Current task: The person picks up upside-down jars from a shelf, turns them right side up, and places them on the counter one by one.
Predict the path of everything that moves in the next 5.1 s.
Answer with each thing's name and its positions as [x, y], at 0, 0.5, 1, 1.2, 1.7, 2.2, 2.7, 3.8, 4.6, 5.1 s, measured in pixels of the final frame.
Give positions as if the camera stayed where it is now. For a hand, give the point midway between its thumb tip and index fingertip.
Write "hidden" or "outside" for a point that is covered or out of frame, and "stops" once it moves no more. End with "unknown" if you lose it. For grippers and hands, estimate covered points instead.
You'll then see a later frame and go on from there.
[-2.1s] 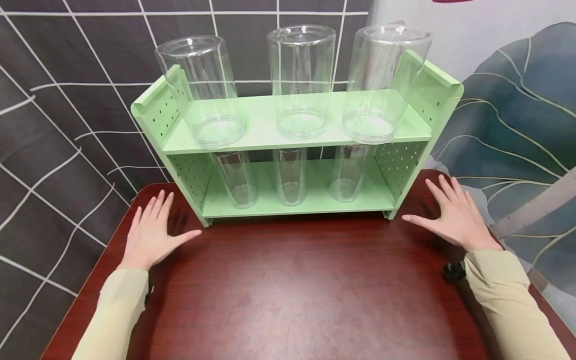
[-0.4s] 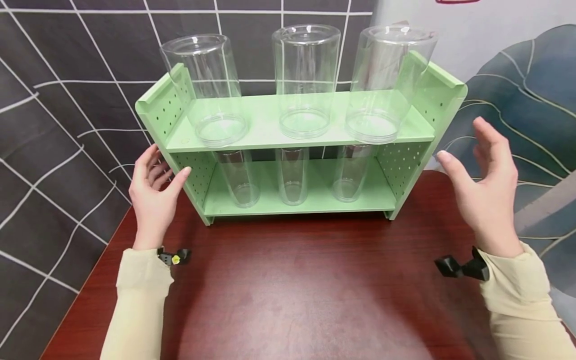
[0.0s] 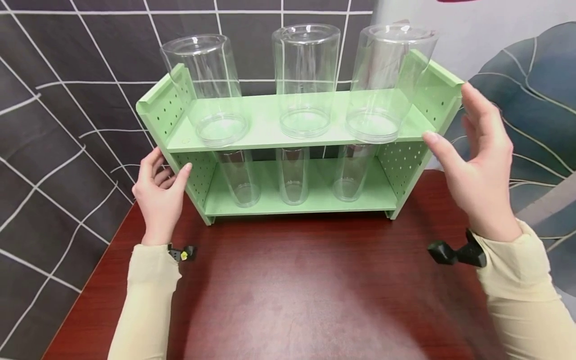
clear plastic jar with lid: [385, 85] [385, 85] [385, 84] [389, 84] [404, 86] [410, 103] [424, 131] [389, 208] [350, 214] [329, 224]
left hand: [178, 155] [173, 156] [174, 156] [174, 156] [174, 157] [174, 156] [174, 157] [176, 156] [287, 221] [309, 238]
right hand: [452, 109] [422, 53] [404, 45] [408, 45] [428, 49] [434, 68] [448, 102] [407, 189] [376, 201] [360, 212]

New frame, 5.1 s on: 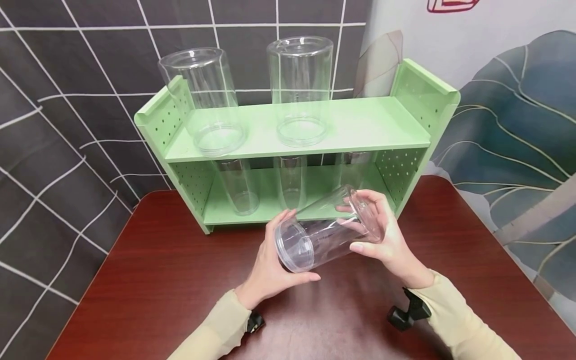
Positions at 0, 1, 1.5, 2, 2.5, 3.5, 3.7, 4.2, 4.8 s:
clear plastic jar with lid: [328, 230] [278, 238] [255, 229] [209, 227] [172, 224] [161, 205] stops
left hand: [306, 245] [275, 230] [249, 227] [199, 222] [157, 220] [149, 195] [154, 195] [149, 192] [151, 163]
right hand: [356, 218] [415, 182] [429, 162] [420, 164] [424, 160] stops

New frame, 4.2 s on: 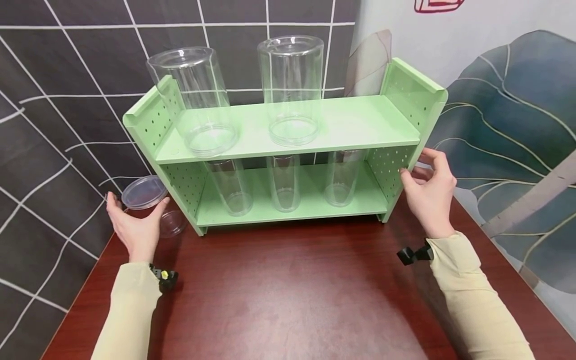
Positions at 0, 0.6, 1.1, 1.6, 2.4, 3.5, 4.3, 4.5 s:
clear plastic jar with lid: [292, 90] [292, 90] [292, 90] [292, 90] [293, 90] [279, 98] [289, 144] [290, 162]
left hand: [139, 194] [142, 165] [211, 147] [270, 120] [290, 109] [281, 120] [292, 168] [292, 184]

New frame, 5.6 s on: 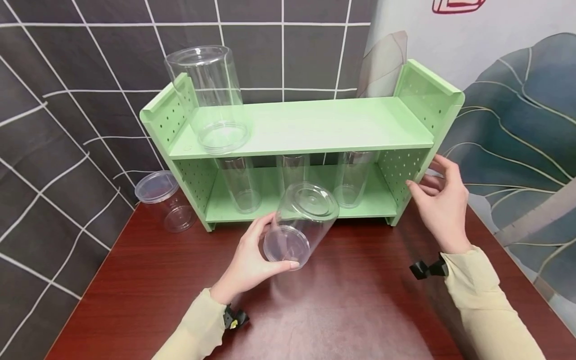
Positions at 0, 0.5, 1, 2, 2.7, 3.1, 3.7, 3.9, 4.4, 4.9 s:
clear plastic jar with lid: [301, 225] [314, 233] [322, 246] [329, 239] [342, 223] [358, 210] [390, 196] [406, 191] [457, 175] [490, 171]
left hand: [292, 237] [299, 238] [310, 244] [228, 196] [184, 169] [178, 163] stops
right hand: [426, 167] [390, 188] [332, 246] [336, 242] [350, 230] [365, 218] [395, 204] [411, 201] [460, 186] [495, 177]

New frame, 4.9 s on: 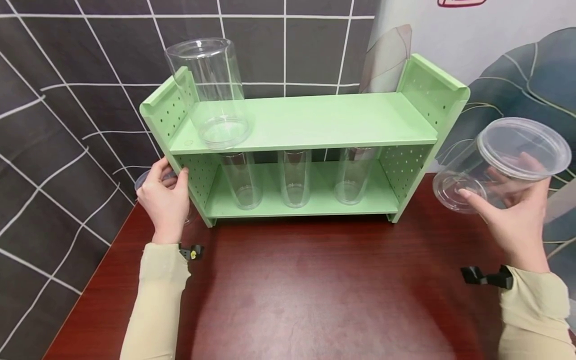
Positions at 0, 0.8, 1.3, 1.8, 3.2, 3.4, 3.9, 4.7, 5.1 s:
clear plastic jar with lid: [495, 168] [447, 177] stops
clear plastic jar with lid: [212, 93] [212, 93] [212, 93] [212, 93] [212, 93] [212, 93] [213, 93] [238, 88] [267, 92]
right hand: [499, 175] [455, 178] [457, 178] [495, 153] [281, 92] [249, 89] [227, 93] [249, 90] [276, 93]

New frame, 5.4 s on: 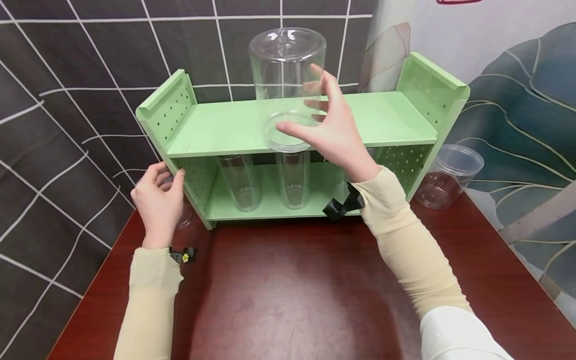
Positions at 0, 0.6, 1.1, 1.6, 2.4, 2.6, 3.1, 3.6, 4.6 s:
clear plastic jar with lid: [289, 89] [326, 104] [344, 130] [346, 170] [328, 205] [325, 210] [320, 221] [318, 221] [309, 217]
left hand: [178, 165] [179, 165] [178, 166] [179, 166] [178, 167] [178, 167] [178, 165] [189, 188] [298, 245]
right hand: [298, 94] [332, 111] [348, 144] [351, 184] [335, 213] [333, 216] [328, 223] [326, 224] [318, 222]

